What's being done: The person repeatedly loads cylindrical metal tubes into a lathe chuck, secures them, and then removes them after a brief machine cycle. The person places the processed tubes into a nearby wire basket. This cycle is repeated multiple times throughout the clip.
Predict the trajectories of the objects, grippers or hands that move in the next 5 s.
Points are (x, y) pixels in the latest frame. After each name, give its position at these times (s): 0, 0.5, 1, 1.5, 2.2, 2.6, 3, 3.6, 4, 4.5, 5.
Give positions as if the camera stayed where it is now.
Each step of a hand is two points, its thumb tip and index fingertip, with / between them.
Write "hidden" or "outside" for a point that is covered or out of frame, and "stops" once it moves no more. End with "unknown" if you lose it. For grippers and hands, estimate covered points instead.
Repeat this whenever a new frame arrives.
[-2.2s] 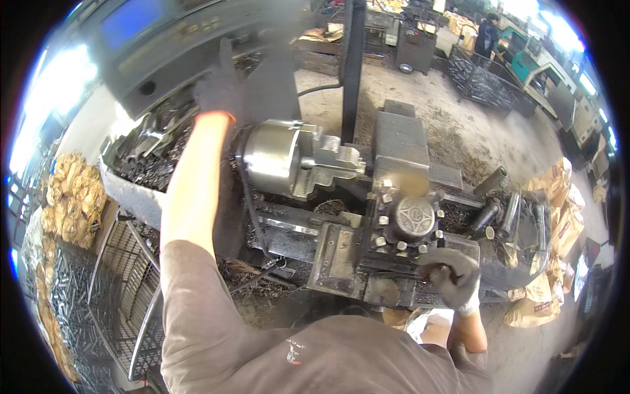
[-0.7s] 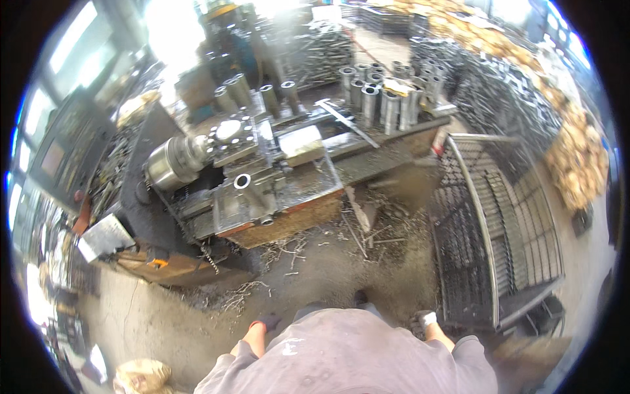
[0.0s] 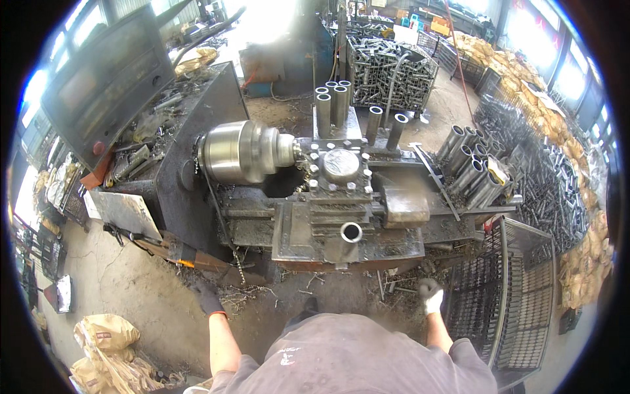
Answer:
steel tube: (348, 242) (348, 242) (348, 242) (348, 242) (348, 242) (348, 242) (348, 242) (328, 173) (330, 133) (327, 143) (330, 140)
steel tube: (297, 150) (297, 150) (297, 150) (297, 150) (308, 154) (351, 162) hidden hidden hidden hidden hidden
tangle of metal shavings: (300, 169) (300, 169) (311, 169) (254, 75) hidden hidden hidden hidden hidden hidden hidden
left hand: (204, 278)/(200, 277) (182, 274)/(190, 277) (235, 303)/(237, 304) (240, 279)/(244, 281) (252, 294)/(254, 293) (249, 277)/(248, 277) (217, 213)/(197, 205) (225, 208)/(208, 195) (232, 206)/(218, 200) (283, 175)/(275, 168) (278, 171)/(273, 166)
right hand: (423, 284)/(422, 281) (320, 154)/(322, 109) (322, 159)/(309, 159) (273, 89)/(272, 74) (316, 165)/(316, 168) (369, 171)/(364, 168) (364, 211)/(357, 199) (359, 177)/(351, 155) (358, 143)/(358, 133) (355, 149)/(354, 140) (357, 148)/(356, 140)

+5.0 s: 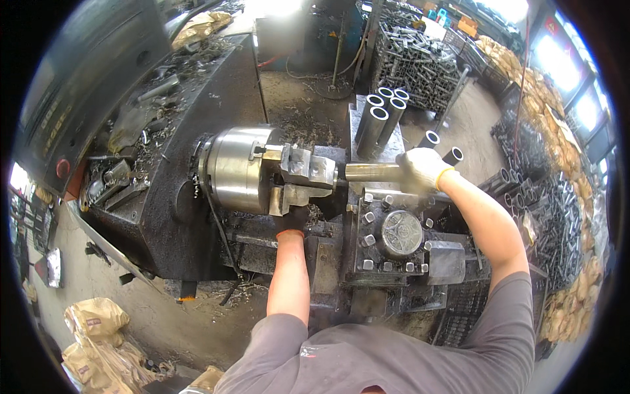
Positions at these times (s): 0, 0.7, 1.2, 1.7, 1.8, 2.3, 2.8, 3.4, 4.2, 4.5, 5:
steel tube: (379, 172) (364, 181) (360, 180) (336, 180) (334, 183) (339, 192) (345, 202) hidden hidden hidden hidden
steel tube: hidden hidden hidden (379, 186) (379, 186) (432, 166) (493, 292) (359, 360) outside hidden hidden
left hand: (300, 186)/(294, 177) (225, 277)/(226, 277) (201, 302)/(205, 302) (166, 298)/(179, 305) (168, 298)/(178, 306) (141, 290)/(122, 287) (115, 159)/(89, 136) (282, 380)/(277, 377) outside outside outside
right hand: (405, 184)/(405, 171) (383, 198)/(387, 182) (382, 198)/(380, 183) (324, 176)/(313, 149) (330, 174)/(314, 146) (424, 175)/(427, 172) (491, 291)/(480, 292) (352, 362)/(347, 346) outside outside unknown

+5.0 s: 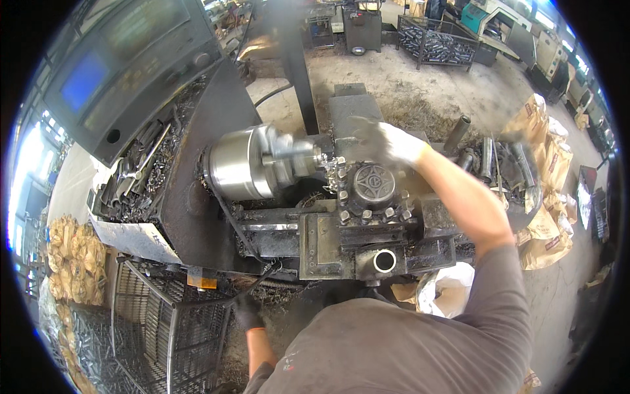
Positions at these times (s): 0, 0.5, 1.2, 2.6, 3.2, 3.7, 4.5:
steel tube: (375, 263) (375, 263) (375, 263) (375, 263) (371, 256) (346, 153) (322, 153)
steel tube: (317, 158) (317, 158) (321, 155) (490, 244) hidden hidden hidden
tangle of metal shavings: (330, 167) (320, 187) (340, 291) (336, 286) (292, 140) hidden hidden
left hand: (250, 294)/(248, 294) (260, 302)/(261, 300) (268, 296)/(270, 295) (327, 277)/(332, 251) (274, 149)/(259, 125) (259, 258)/(261, 256) (202, 294)/(210, 292)
right hand: (352, 156)/(349, 138) (350, 122)/(348, 122) (334, 165)/(326, 159) (481, 267)/(483, 267) (364, 266)/(367, 245) (377, 157)/(375, 151) (342, 145)/(327, 117)

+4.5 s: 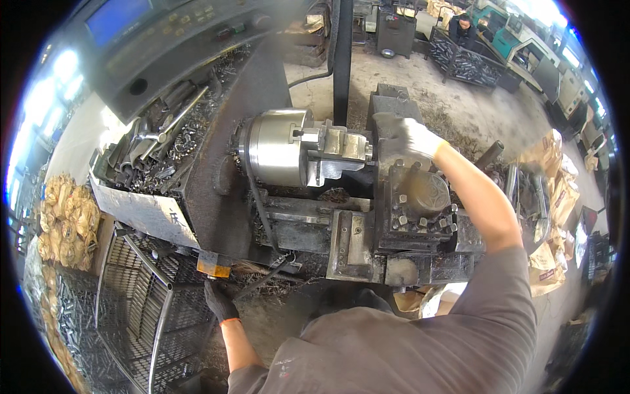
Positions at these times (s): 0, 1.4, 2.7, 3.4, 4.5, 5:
steel tube: hidden hidden hidden hidden (154, 303) (145, 370)
steel tube: hidden hidden hidden hidden (162, 305) (143, 372)
left hand: (207, 279)/(215, 277) outside outside (163, 381)/(157, 381) (154, 373)/(156, 373) (154, 370)/(154, 365)
right hand: (389, 146)/(378, 115) (294, 349)/(287, 345) (260, 375)/(258, 371) (141, 324)/(148, 317) (156, 296)/(160, 297) (142, 367)/(138, 364)

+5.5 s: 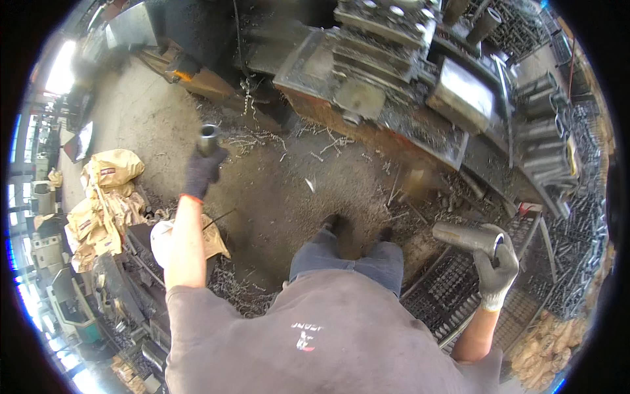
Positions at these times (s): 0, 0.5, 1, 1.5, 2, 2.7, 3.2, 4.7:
steel tube: (208, 141) (301, 45) (313, 44) (313, 44) (313, 44) (313, 44) (313, 44) (375, 13)
steel tube: (468, 237) (380, 95) (375, 69) stops
tangle of metal shavings: hidden outside (355, 3) (338, 9) (325, 6) hidden hidden hidden
left hand: (224, 151)/(217, 147) (326, 64)/(322, 51) (299, 88)/(297, 53) (246, 102)/(241, 86) (302, 57)/(305, 43) (289, 3)/outside outside (196, 92)/(203, 95)
right hand: (479, 248)/(483, 245) (372, 104)/(379, 96) outside (331, 0)/outside outside outside (369, 13)/(374, 20) (392, 24)/(399, 20)

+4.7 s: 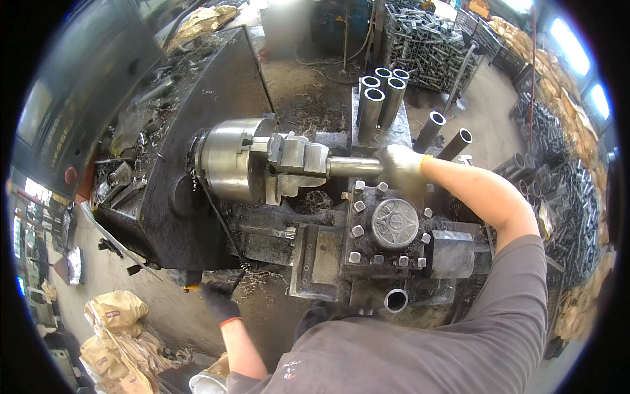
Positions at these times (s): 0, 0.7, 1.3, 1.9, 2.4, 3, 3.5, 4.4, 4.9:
steel tube: hidden (395, 161) (508, 286) (318, 379) outside outside stops
steel tube: (355, 167) (334, 163) (334, 163) hidden hidden hidden hidden hidden hidden
left hand: (202, 280)/(211, 283) (178, 290)/(172, 292) (113, 164)/(90, 144) (296, 359)/(289, 355) outside outside outside outside unknown
right hand: (376, 180)/(380, 166) (405, 168)/(404, 163) (519, 280)/(529, 237) (318, 373)/(307, 365) outside outside unknown

